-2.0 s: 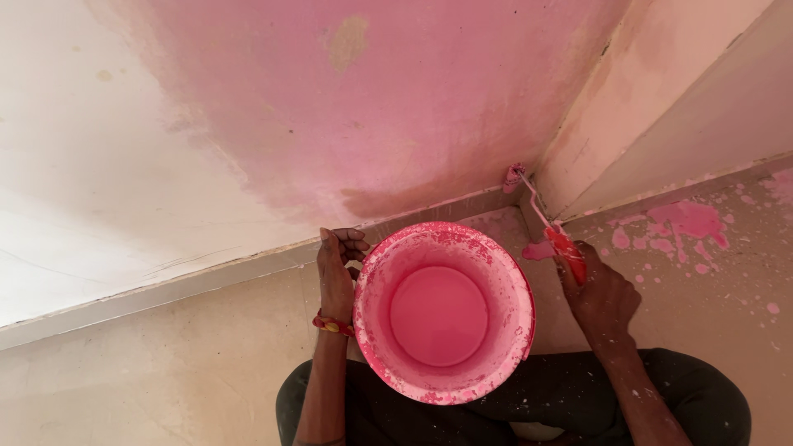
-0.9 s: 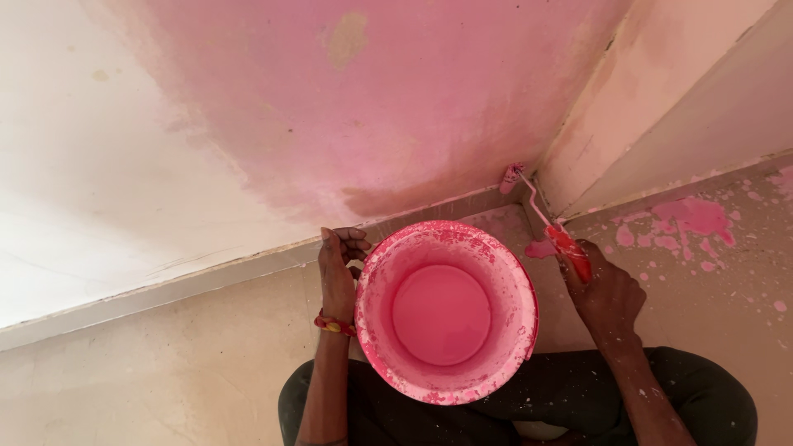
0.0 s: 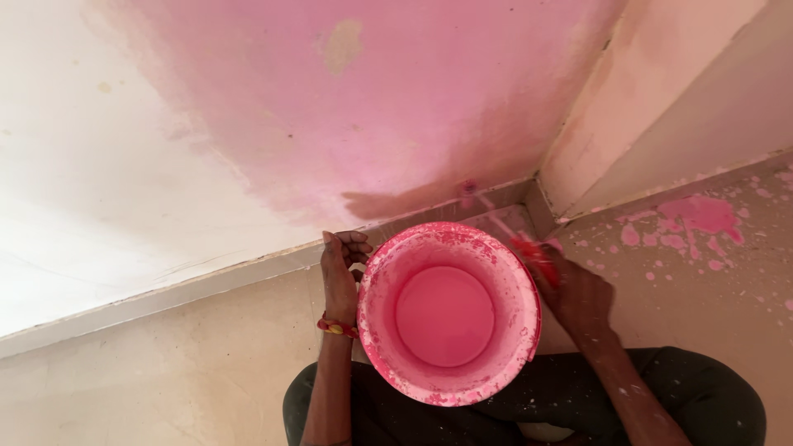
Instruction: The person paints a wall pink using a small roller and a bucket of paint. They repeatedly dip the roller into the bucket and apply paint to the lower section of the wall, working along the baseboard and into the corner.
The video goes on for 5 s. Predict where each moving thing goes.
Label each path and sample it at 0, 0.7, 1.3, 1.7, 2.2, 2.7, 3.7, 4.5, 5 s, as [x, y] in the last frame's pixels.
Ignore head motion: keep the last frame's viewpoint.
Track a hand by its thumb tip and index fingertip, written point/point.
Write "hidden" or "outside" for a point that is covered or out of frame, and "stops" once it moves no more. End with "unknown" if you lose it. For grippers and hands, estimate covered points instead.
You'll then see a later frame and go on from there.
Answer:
pink paint bucket: [449, 313] [449, 314] [449, 315] [448, 313] [459, 306] [462, 301] stops
small paint roller with red handle: [512, 235] [564, 224] [568, 222] [553, 226] [565, 225] [572, 202] [570, 208] [592, 191] [678, 124]
left hand: [323, 233]/[361, 239] [325, 233]/[362, 240] [325, 233]/[363, 240] [324, 234]/[362, 240] [342, 229]/[375, 233] [345, 224]/[381, 231] stops
right hand: [533, 269]/[545, 246] [572, 255]/[591, 245] [575, 257]/[597, 244] [564, 260]/[584, 245] [587, 249]/[576, 253] [582, 230]/[579, 225] [564, 235]/[566, 220] [597, 227]/[596, 216] [697, 187]/[688, 175]

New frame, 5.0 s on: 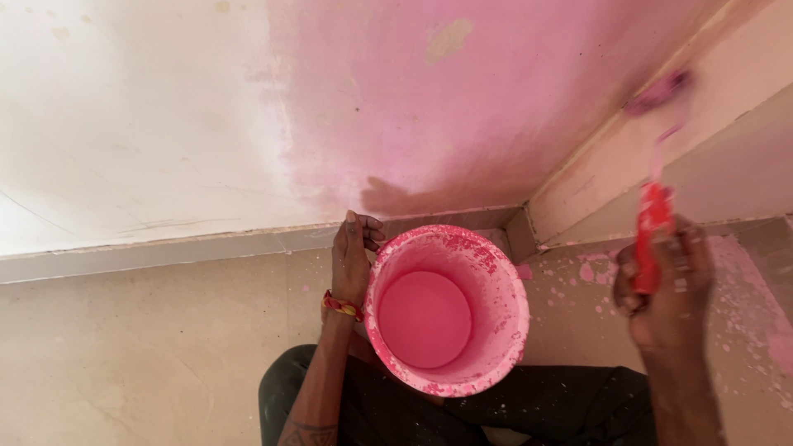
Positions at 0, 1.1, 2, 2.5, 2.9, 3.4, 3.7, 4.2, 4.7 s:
small paint roller with red handle: [654, 183] [592, 234] [611, 285] [600, 268] [577, 231] [579, 245] [596, 279] [581, 253] [568, 242]
right hand: [663, 235]/[654, 225] [606, 268]/[597, 257] [628, 324]/[618, 308] [615, 305]/[608, 296] [588, 264]/[583, 256] [591, 277]/[584, 271] [607, 314]/[603, 302] [596, 288]/[589, 277] [577, 273]/[573, 265]

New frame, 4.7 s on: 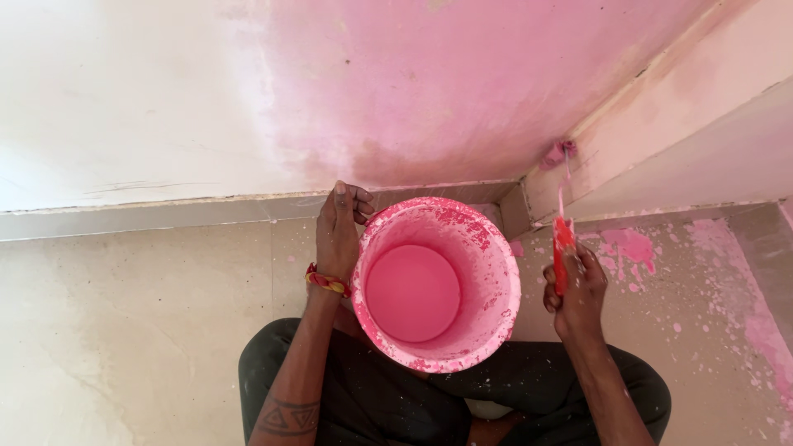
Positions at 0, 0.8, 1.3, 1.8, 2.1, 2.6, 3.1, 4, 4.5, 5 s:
small paint roller with red handle: [563, 219] [576, 273] [561, 248] [547, 223] [567, 264] [580, 275] [641, 282] [545, 237] [538, 229] [534, 228]
right hand: [569, 251]/[565, 243] [585, 305]/[581, 295] [570, 278]/[565, 272] [556, 255]/[550, 251] [578, 294]/[573, 286] [594, 310]/[585, 299] [648, 321]/[633, 314] [553, 263]/[544, 266] [543, 256]/[534, 260] [541, 249]/[532, 251]

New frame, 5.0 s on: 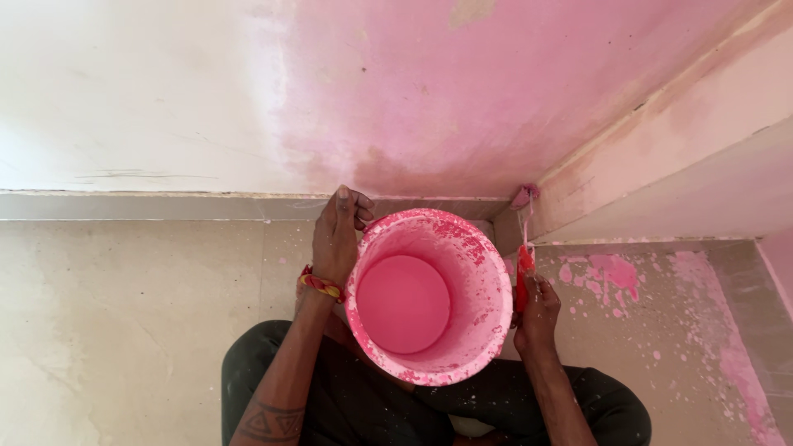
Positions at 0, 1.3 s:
small paint roller with red handle: [525, 248] [532, 264]
right hand: [532, 269]/[522, 271] [538, 290]/[528, 294]

